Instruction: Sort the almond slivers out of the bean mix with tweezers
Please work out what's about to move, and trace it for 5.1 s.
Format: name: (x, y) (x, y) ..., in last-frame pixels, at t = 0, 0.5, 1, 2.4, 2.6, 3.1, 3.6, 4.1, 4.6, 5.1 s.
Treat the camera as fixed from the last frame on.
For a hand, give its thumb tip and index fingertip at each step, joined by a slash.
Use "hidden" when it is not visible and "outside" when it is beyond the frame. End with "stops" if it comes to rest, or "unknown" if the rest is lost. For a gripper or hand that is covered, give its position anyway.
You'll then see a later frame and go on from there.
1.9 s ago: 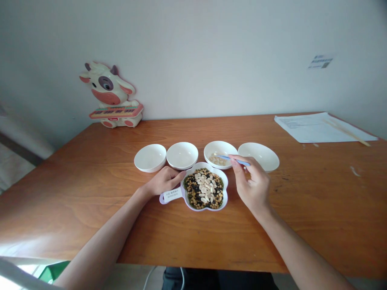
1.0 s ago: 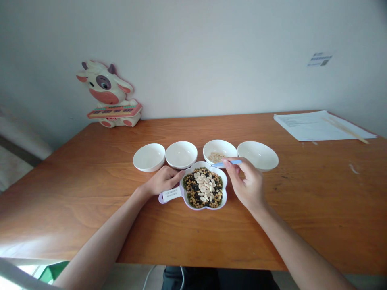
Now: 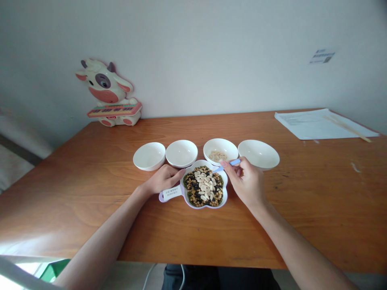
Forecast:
light blue tweezers: (228, 165) (232, 162) (236, 165) (222, 160) (221, 160) (220, 160) (219, 161) stops
right hand: (222, 163)/(232, 172) (231, 160)/(227, 164) (228, 161)/(234, 160) (217, 161)/(213, 160) (217, 160)/(213, 160) (214, 161)/(214, 161) (209, 163)/(216, 166) (208, 164)/(214, 165) (208, 165)/(214, 168) (208, 165)/(214, 169)

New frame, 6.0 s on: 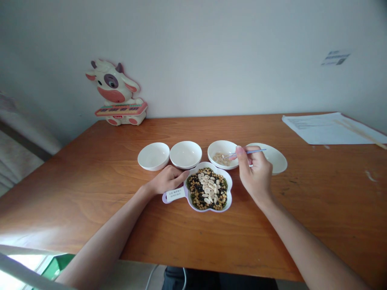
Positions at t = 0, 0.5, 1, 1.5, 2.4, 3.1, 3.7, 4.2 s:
light blue tweezers: (247, 152) (238, 154) (233, 162) (232, 172) (241, 168) (240, 166) (283, 171) (256, 178)
right hand: (238, 150)/(238, 154) (230, 153)/(230, 155) (224, 160)/(227, 162) (224, 166)/(227, 170) (233, 164)/(233, 170) (235, 163)/(233, 169) (271, 169)/(264, 163) (253, 180)/(245, 171)

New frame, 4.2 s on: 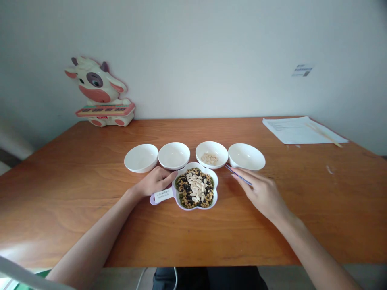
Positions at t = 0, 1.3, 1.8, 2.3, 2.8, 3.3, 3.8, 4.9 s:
light blue tweezers: (238, 176) (250, 171) (247, 177) (248, 180) (247, 180) (244, 155) (252, 160) (247, 164)
pale almond sliver: hidden (228, 175) (228, 175) (228, 175) (228, 176) (221, 149) hidden hidden
right hand: (236, 177)/(229, 169) (246, 170)/(241, 168) (244, 175)/(238, 174) (247, 178)/(241, 176) (244, 178)/(240, 174) (240, 155)/(235, 152) (243, 156)/(242, 152) (239, 162)/(238, 156)

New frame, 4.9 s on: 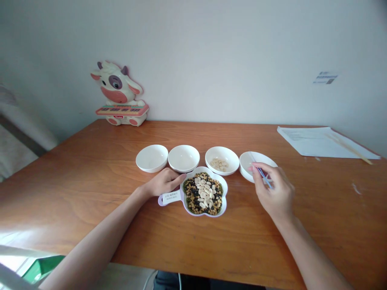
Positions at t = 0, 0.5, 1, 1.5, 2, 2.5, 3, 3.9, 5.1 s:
light blue tweezers: (261, 173) (231, 166) (217, 177) (215, 179) (214, 178) (212, 178) (213, 179) (235, 165) (226, 171)
right hand: (252, 170)/(251, 164) (224, 166)/(218, 162) (215, 179)/(209, 174) (214, 178)/(211, 178) (212, 179)/(208, 178) (210, 179)/(206, 176) (211, 179)/(206, 176) (234, 167)/(231, 161) (224, 174)/(221, 168)

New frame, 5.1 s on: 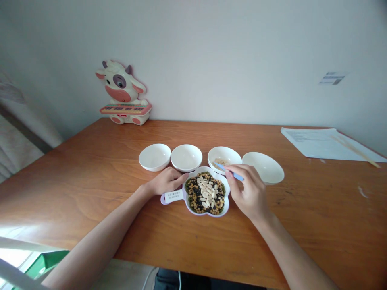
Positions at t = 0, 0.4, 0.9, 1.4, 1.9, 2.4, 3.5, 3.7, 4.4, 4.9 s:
light blue tweezers: (230, 171) (215, 179) (215, 182) (213, 181) (225, 176) (217, 178) (217, 179) (215, 180) (225, 173) (238, 166)
right hand: (227, 174)/(224, 168) (215, 183)/(211, 177) (212, 184)/(209, 180) (213, 184)/(208, 180) (224, 179)/(218, 174) (219, 180)/(215, 177) (217, 181)/(212, 177) (216, 182)/(212, 179) (226, 176)/(221, 171) (236, 170)/(233, 162)

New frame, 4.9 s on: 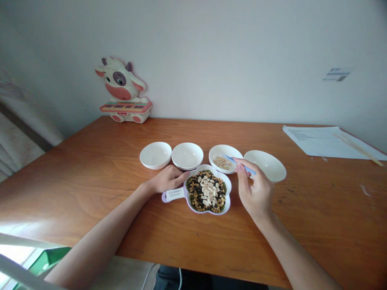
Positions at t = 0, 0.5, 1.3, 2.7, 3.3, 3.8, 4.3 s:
light blue tweezers: (240, 164) (221, 177) (221, 177) (223, 175) (246, 164) (224, 176) (225, 181)
right hand: (238, 168)/(235, 160) (220, 179)/(218, 177) (221, 179)/(217, 175) (223, 177)/(218, 173) (245, 168)/(240, 159) (225, 178)/(221, 173) (220, 181)/(221, 182)

